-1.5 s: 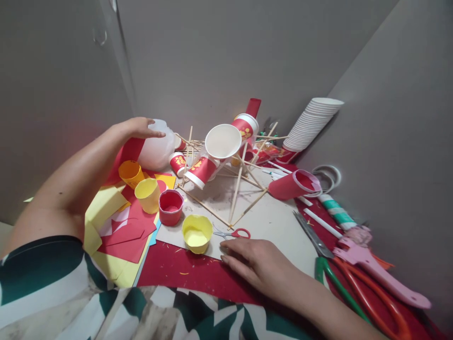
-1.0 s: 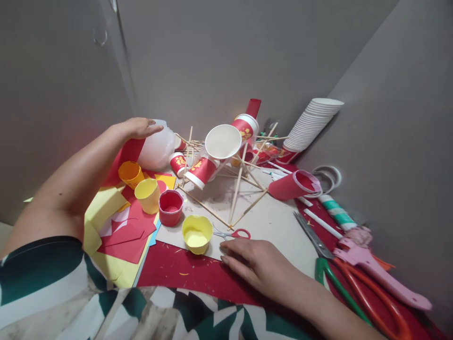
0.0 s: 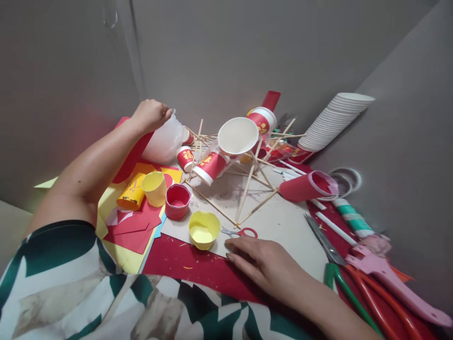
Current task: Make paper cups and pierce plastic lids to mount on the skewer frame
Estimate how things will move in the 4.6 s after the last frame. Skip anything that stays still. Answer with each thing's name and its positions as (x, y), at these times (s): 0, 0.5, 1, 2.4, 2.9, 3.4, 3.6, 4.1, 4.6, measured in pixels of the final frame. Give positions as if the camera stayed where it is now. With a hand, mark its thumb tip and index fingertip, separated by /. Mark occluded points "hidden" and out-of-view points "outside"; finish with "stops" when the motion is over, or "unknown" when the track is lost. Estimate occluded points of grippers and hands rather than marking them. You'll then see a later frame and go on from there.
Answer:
clear round plastic lid: hidden hidden hidden hidden hidden hidden (154, 116) (147, 105) (152, 98)
left hand: (172, 110)/(166, 117) (162, 117)/(165, 115) (157, 126)/(151, 112) unknown

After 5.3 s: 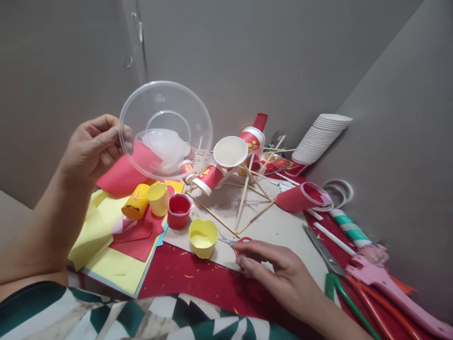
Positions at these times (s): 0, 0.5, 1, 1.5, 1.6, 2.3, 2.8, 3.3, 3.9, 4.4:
clear round plastic lid: (166, 130) (255, 243) (243, 247) (243, 249) (242, 248) (247, 243) (250, 240) (279, 237) (360, 206) (361, 213)
clear round plastic lid: hidden (154, 138) (158, 135) (145, 115) (140, 111) (149, 112) (203, 169) (326, 253) (440, 227) (441, 220)
left hand: (127, 131)/(120, 137) (190, 184)/(191, 182) (139, 143)/(144, 140) (131, 130)/(134, 133) (127, 126)/(131, 129) (138, 119)/(132, 130) (160, 182)/(171, 179) (209, 238)/(236, 239) (180, 164)/(181, 164) (171, 160)/(166, 134)
right hand: (242, 258)/(229, 249) (263, 259)/(248, 257) (251, 258)/(241, 261) stops

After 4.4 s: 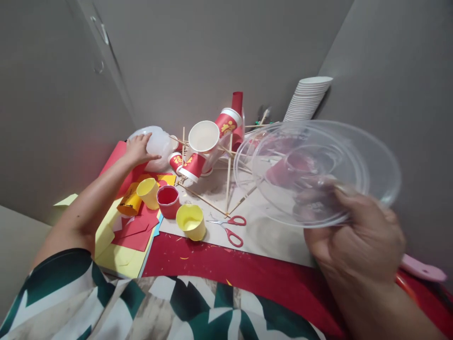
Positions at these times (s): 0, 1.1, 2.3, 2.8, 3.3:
clear round plastic lid: (303, 176) (321, 173) stops
white plastic bag of lids: (154, 146) (154, 141) (158, 133) stops
right hand: (328, 192)/(331, 186) (347, 191)/(341, 185) (351, 189)/(344, 182) (350, 189)/(338, 184) (349, 191)/(343, 187)

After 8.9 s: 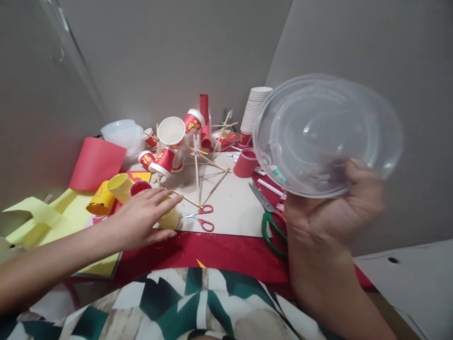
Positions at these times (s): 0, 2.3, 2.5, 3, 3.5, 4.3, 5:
clear round plastic lid: hidden (277, 151) (241, 168) (205, 200) (200, 215) (188, 229) (161, 230)
clear round plastic lid: hidden (283, 146) (252, 159) (210, 195) (248, 190) (273, 203) (234, 227)
wide pale yellow paper cup: (168, 216) (133, 169) stops
left hand: (171, 229)/(181, 199) (137, 162)/(129, 162) (126, 143)/(123, 147) (189, 202)/(194, 203) (187, 211)/(195, 210) (186, 216)/(187, 204) (163, 214)/(161, 204)

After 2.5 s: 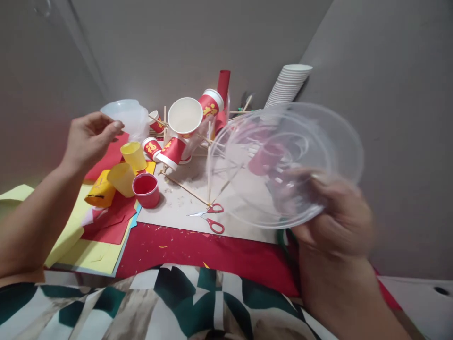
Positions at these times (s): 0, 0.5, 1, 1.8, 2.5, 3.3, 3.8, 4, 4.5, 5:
clear round plastic lid: (273, 170) (221, 204) (212, 218) (195, 231) (165, 229) (169, 234) stops
clear round plastic lid: (294, 161) (232, 202) (274, 195) (304, 214) (251, 236) (205, 214) (202, 214) (198, 208) (196, 204) (197, 209)
small red-handled scissors: (206, 214) (206, 214) (206, 214) (206, 214) (206, 214) (210, 215) (230, 231) (241, 233) (231, 297) (222, 231)
left hand: (127, 127)/(124, 132) (204, 209)/(207, 207) (199, 217)/(207, 214) (196, 219)/(196, 203) (169, 213)/(167, 201) (189, 211)/(186, 214) (189, 213)/(190, 212) (188, 214)/(184, 211) (185, 215)/(196, 200) (190, 207)/(198, 204)
right hand: (307, 176)/(293, 173) (258, 193)/(234, 204) (300, 190)/(285, 191) (322, 213)/(326, 218) (273, 216)/(267, 199) (223, 220)/(217, 209) (241, 236)/(244, 238) (256, 243)/(265, 249) (232, 317)/(235, 320) (223, 251)/(226, 263)

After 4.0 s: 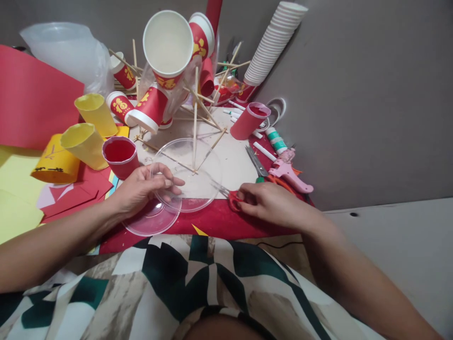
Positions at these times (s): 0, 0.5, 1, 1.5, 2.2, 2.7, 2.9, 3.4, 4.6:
clear round plastic lid: (187, 176) (183, 172) (185, 177) (182, 168) (182, 169) (182, 170) (182, 170) (185, 180) (212, 203)
small red-handled scissors: (229, 195) (230, 255) (225, 199) (207, 203) (203, 201) (205, 200) (205, 200) (245, 182) (248, 177)
left hand: (176, 183)/(171, 180) (173, 185)/(182, 167) (178, 176)/(185, 171) (178, 170)/(183, 169) (183, 178)/(184, 173) (183, 180)/(185, 175) (183, 179)/(185, 175) (181, 181)/(175, 179) (32, 150)/(31, 151)
right hand: (238, 202)/(246, 205) (227, 267)/(229, 269) (221, 214)/(219, 224) (206, 203)/(214, 229) (204, 198)/(215, 223) (206, 194)/(219, 221) (206, 193)/(218, 220) (221, 196)/(228, 210) (235, 190)/(228, 192)

